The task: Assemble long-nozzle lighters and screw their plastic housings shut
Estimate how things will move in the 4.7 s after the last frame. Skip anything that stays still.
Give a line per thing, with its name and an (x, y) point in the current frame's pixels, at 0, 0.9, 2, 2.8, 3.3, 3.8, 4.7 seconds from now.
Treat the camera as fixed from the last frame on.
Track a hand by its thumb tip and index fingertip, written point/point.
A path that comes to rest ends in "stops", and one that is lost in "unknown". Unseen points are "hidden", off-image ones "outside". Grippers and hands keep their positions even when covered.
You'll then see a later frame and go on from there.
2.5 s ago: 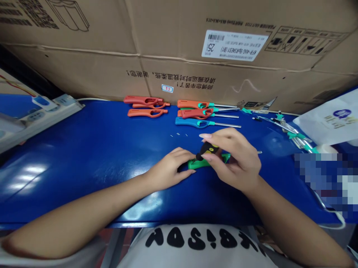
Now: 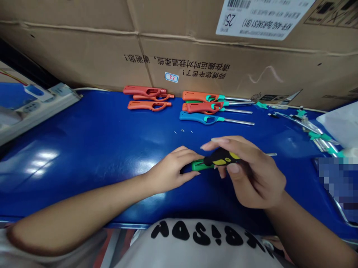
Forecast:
black and yellow screwdriver: (219, 158) (221, 164) (218, 161) (218, 167) (209, 169) (316, 115) (273, 125)
green long-nozzle lighter: (201, 165) (203, 164) (199, 165) (199, 165) (197, 165) (209, 159) (209, 115)
left hand: (200, 174)/(207, 162) (200, 173)/(207, 161) (200, 172)/(207, 163) (201, 172)/(206, 163) (200, 172)/(202, 165) (188, 166)/(199, 148) (190, 117)/(195, 112)
right hand: (231, 165)/(217, 144) (214, 170)/(216, 152) (211, 168)/(209, 152) (212, 170)/(210, 156) (206, 170)/(196, 160) (285, 114)/(303, 111) (270, 137)/(265, 131)

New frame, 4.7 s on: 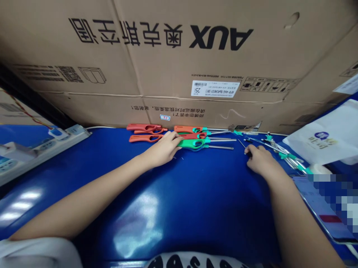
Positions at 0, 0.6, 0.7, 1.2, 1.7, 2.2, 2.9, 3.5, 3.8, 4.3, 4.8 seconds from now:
black and yellow screwdriver: (247, 150) (246, 150) (246, 150) (249, 155) (252, 161) stops
left hand: (181, 147)/(185, 142) (182, 146)/(188, 139) (184, 146)/(188, 139) (186, 147)/(186, 140) (187, 148)/(193, 138) (184, 147)/(185, 137) (185, 148)/(187, 137) (181, 147)/(181, 134) stops
right hand: (249, 159)/(245, 154) (250, 159)/(246, 154) (249, 158)/(245, 154) (239, 151)/(234, 139) (224, 153)/(219, 144) (222, 145)/(219, 143) (220, 145)/(215, 142) stops

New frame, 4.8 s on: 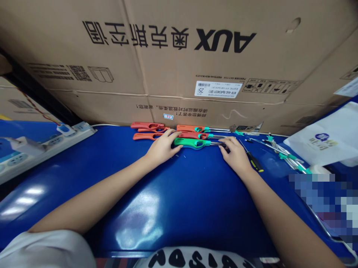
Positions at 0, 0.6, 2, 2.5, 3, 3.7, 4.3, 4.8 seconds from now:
orange housing half: (148, 136) (153, 136) (178, 175) (188, 169) (189, 161) (190, 170) stops
orange housing half: hidden hidden (171, 186) (182, 178) (192, 185) (189, 190) (189, 194) (189, 195)
left hand: (181, 146)/(182, 134) (159, 142)/(157, 135) (168, 175)/(172, 176) (174, 173)/(175, 174) (182, 178)/(185, 173) (184, 156)/(188, 155) (177, 155)/(180, 157) (177, 156)/(179, 154)
right hand: (220, 145)/(217, 142) (220, 147)/(216, 140) (184, 199)/(178, 194) (207, 176)/(204, 176) (203, 174)/(197, 174) (201, 181)/(200, 181) (204, 183)/(203, 184) (202, 183)/(203, 184)

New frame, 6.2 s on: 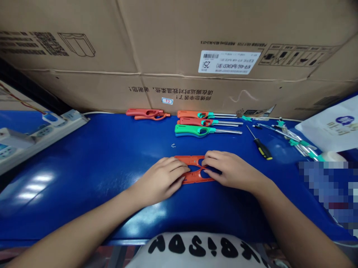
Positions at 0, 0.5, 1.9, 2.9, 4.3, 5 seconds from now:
metal nozzle assembly with wires: hidden hidden (292, 135) (209, 161) (201, 175) (212, 175)
left hand: (183, 178)/(192, 173) (186, 181)/(191, 173) (184, 183)/(191, 176) (184, 172)/(187, 160) (188, 170)/(187, 174) (187, 176)/(191, 174)
right hand: (207, 170)/(204, 169) (263, 132)/(259, 116) (281, 135)/(283, 136) (212, 165)/(212, 163) (206, 174)/(202, 174) (212, 179)/(202, 172)

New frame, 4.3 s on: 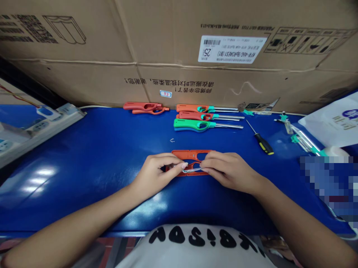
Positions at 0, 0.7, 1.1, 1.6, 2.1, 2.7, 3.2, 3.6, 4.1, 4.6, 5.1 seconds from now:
metal nozzle assembly with wires: (199, 170) (211, 170) (217, 171) (216, 171) (215, 174) (213, 171) stops
left hand: (186, 165)/(186, 168) (185, 171)/(189, 168) (186, 171)/(193, 166) (185, 172)/(192, 168) (186, 172)/(192, 169) (186, 174)/(191, 169) (185, 173)/(191, 168) (185, 173)/(192, 169) (185, 172)/(191, 170) (185, 172)/(189, 171) (185, 172)/(187, 171)
right hand: (205, 169)/(200, 169) (211, 174)/(201, 167) (220, 175)/(215, 172) (219, 175)/(215, 170) (221, 177)/(214, 174) (220, 172)/(213, 169) (215, 172)/(213, 174) (213, 169)/(218, 174) (199, 178)/(197, 178) (198, 176)/(194, 176) (196, 176)/(194, 177)

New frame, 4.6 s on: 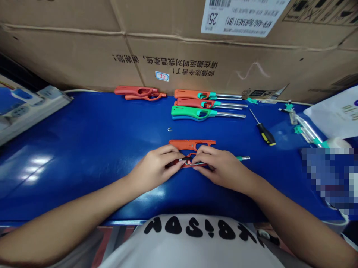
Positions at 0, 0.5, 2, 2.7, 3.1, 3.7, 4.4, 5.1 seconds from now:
left hand: (183, 162)/(187, 161) (182, 163)/(185, 162) (184, 164)/(187, 162) (181, 165)/(182, 164) (181, 168)/(181, 162) (180, 167)/(184, 160) (176, 167)/(193, 164) (176, 167)/(191, 165)
right hand: (196, 167)/(192, 166) (194, 167)/(191, 167) (200, 163)/(197, 162) (196, 162)/(195, 162) (196, 161)/(195, 162) (202, 161)/(201, 162) (204, 164)/(200, 167) (203, 168)/(194, 167)

